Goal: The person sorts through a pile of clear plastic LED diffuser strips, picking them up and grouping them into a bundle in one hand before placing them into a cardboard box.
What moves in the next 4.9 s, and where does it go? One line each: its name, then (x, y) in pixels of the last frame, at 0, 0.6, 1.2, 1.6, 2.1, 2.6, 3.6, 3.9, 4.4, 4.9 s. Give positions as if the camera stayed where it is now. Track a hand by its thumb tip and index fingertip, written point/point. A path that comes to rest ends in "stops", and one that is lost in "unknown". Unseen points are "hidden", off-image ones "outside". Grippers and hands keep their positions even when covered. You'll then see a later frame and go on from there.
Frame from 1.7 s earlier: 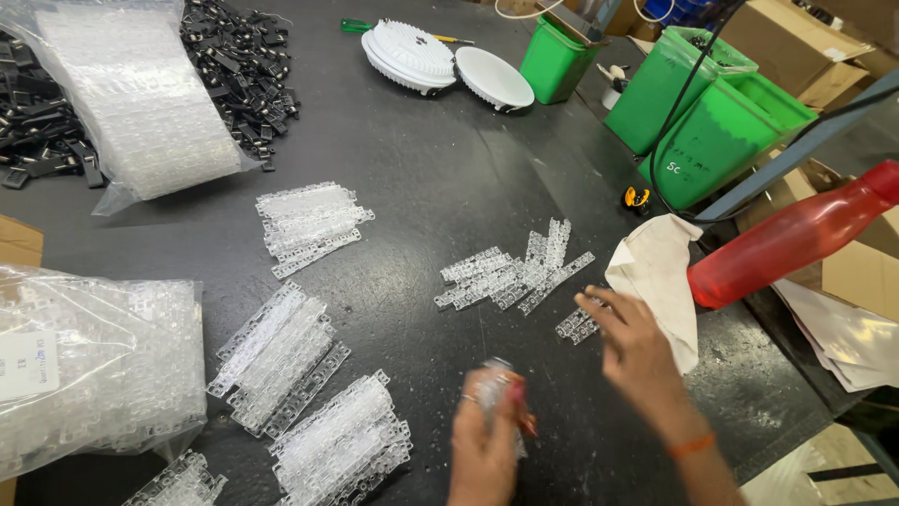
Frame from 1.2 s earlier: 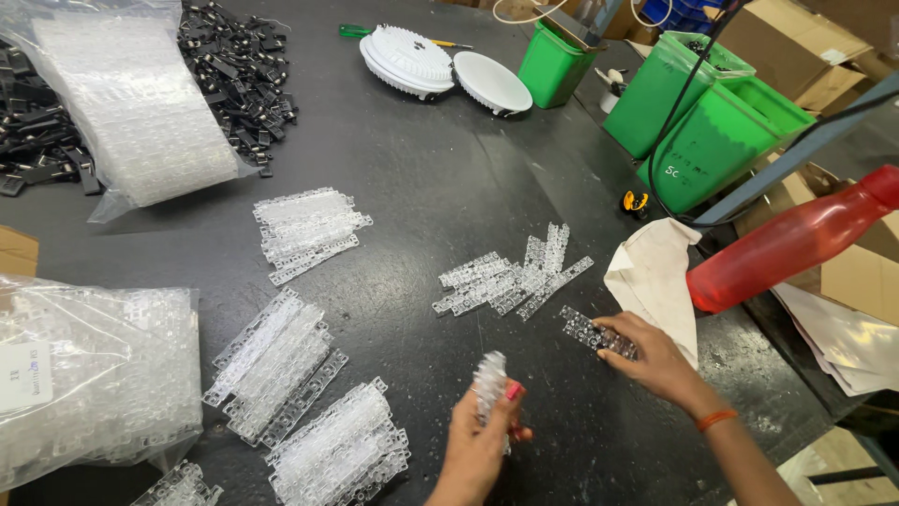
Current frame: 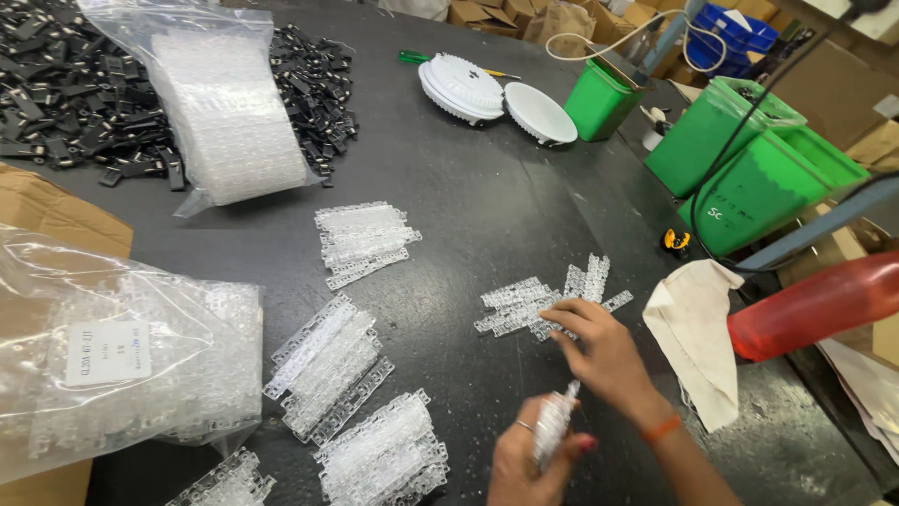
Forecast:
bundle of clear plastic strips: (553, 423) (509, 408) (485, 405) (479, 406) (522, 403) (528, 403) (508, 406) stops
clear plastic diffuser strip: (514, 316) (516, 296) (536, 385) (539, 386) hidden hidden hidden hidden hidden hidden
clear plastic diffuser strip: hidden hidden (559, 326) (559, 326) (559, 326) (567, 355) (592, 373) (604, 371) hidden hidden
clear plastic diffuser strip: hidden hidden (569, 333) (569, 333) (569, 333) (581, 376) (591, 383) (590, 389) (579, 391) hidden
left hand: (579, 439)/(563, 412) (549, 407)/(536, 415) (519, 386)/(515, 390) (505, 390)/(507, 392) (556, 417)/(544, 408) (556, 411)/(549, 408) (539, 401)/(536, 399) (537, 398)/(534, 398) (537, 398)/(534, 396) (544, 401)/(521, 379)
right hand: (552, 335)/(544, 314) (537, 309)/(536, 299) (560, 395)/(556, 380) (554, 408)/(555, 394) (605, 356)/(597, 339) (604, 379)/(596, 348) (613, 395)/(610, 379) (621, 390)/(614, 371) (594, 407)/(591, 384) (583, 389)/(576, 388)

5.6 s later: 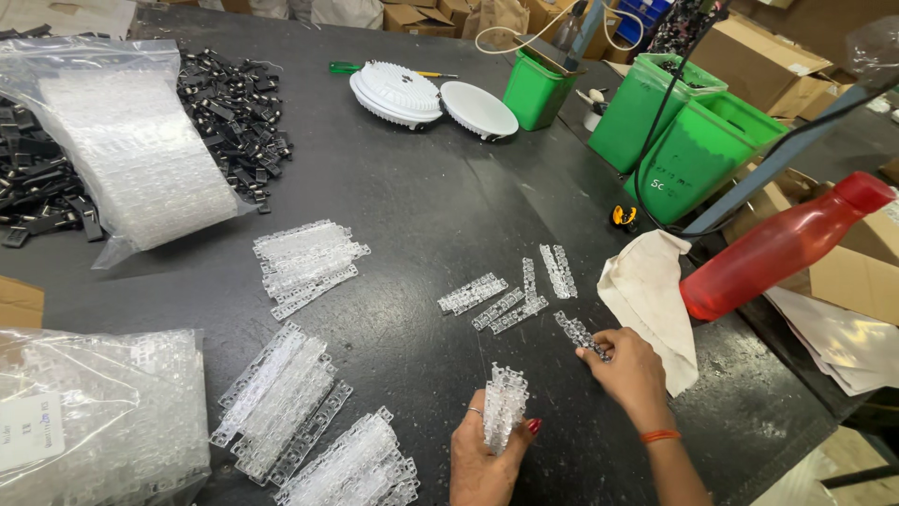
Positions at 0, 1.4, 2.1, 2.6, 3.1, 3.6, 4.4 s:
bundle of clear plastic strips: (504, 406) (462, 396) (504, 402) (503, 403) (496, 401) (478, 396) (481, 395)
clear plastic diffuser strip: (497, 308) (497, 308) (497, 311) (502, 317) (505, 328) (533, 355) hidden
clear plastic diffuser strip: (518, 315) (518, 315) (510, 318) (508, 323) (508, 333) (536, 359) hidden
left hand: (522, 423)/(516, 398) (504, 400)/(485, 385) (540, 425)/(520, 390) (539, 425)/(520, 392) (533, 422)/(512, 382) (516, 406)/(499, 388) (516, 411)/(491, 376)
right hand: (579, 352)/(598, 341) (528, 383)/(525, 374) (522, 324)/(516, 317) (515, 321)/(504, 307) (515, 332)/(513, 320) (543, 376)/(548, 359) (509, 319)/(502, 293)

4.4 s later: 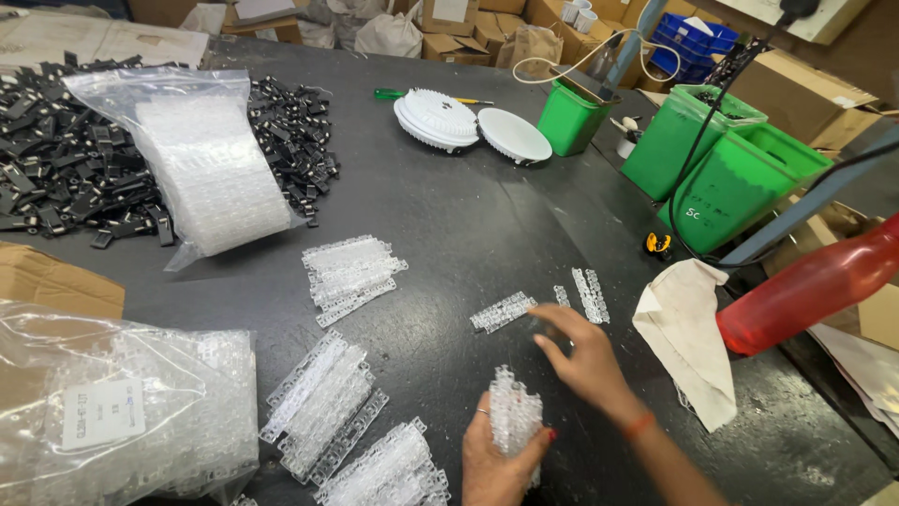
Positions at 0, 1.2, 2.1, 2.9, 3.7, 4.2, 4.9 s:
clear plastic diffuser strip: (503, 311) (569, 369) hidden hidden hidden hidden hidden
clear plastic diffuser strip: (562, 298) (562, 298) (571, 316) (515, 327) hidden hidden hidden
clear plastic diffuser strip: (586, 295) (586, 295) (586, 295) (586, 295) (586, 295) (567, 320) (577, 369)
right hand: (542, 340)/(535, 314) (568, 392)/(564, 377) (562, 326)/(574, 317) (528, 340)/(519, 320) (597, 376)/(581, 371) (569, 337)/(578, 325) (587, 400)/(576, 381)

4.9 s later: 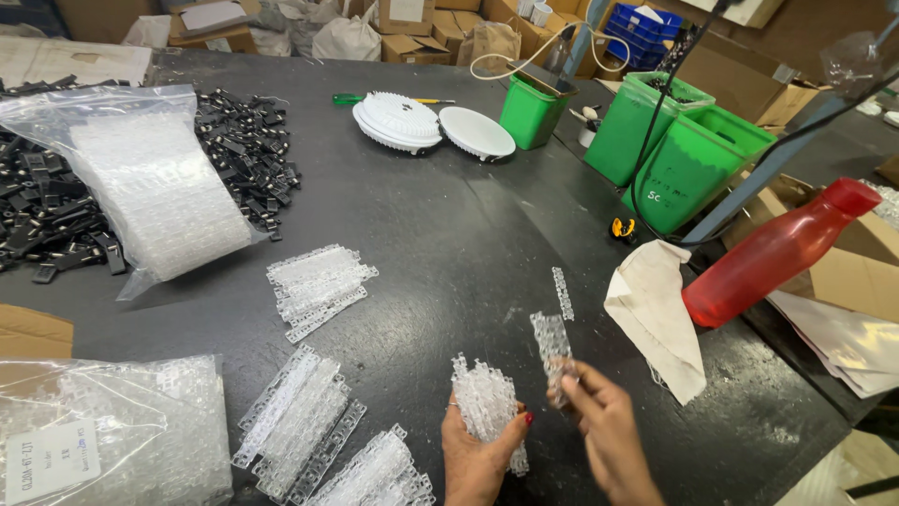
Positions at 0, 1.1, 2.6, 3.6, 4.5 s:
bundle of clear plastic strips: (486, 403) (504, 414) (567, 455) (557, 451) (582, 482)
clear plastic diffuser strip: (553, 357) (564, 418) hidden hidden hidden
left hand: (526, 418)/(494, 383) (537, 434)/(517, 404) (580, 488)/(561, 425) (520, 427)/(549, 421) (578, 497)/(572, 442)
right hand: (566, 386)/(554, 368) (554, 446)/(538, 418) (562, 484)/(584, 417) (519, 473)/(568, 408) (575, 456)/(586, 418)

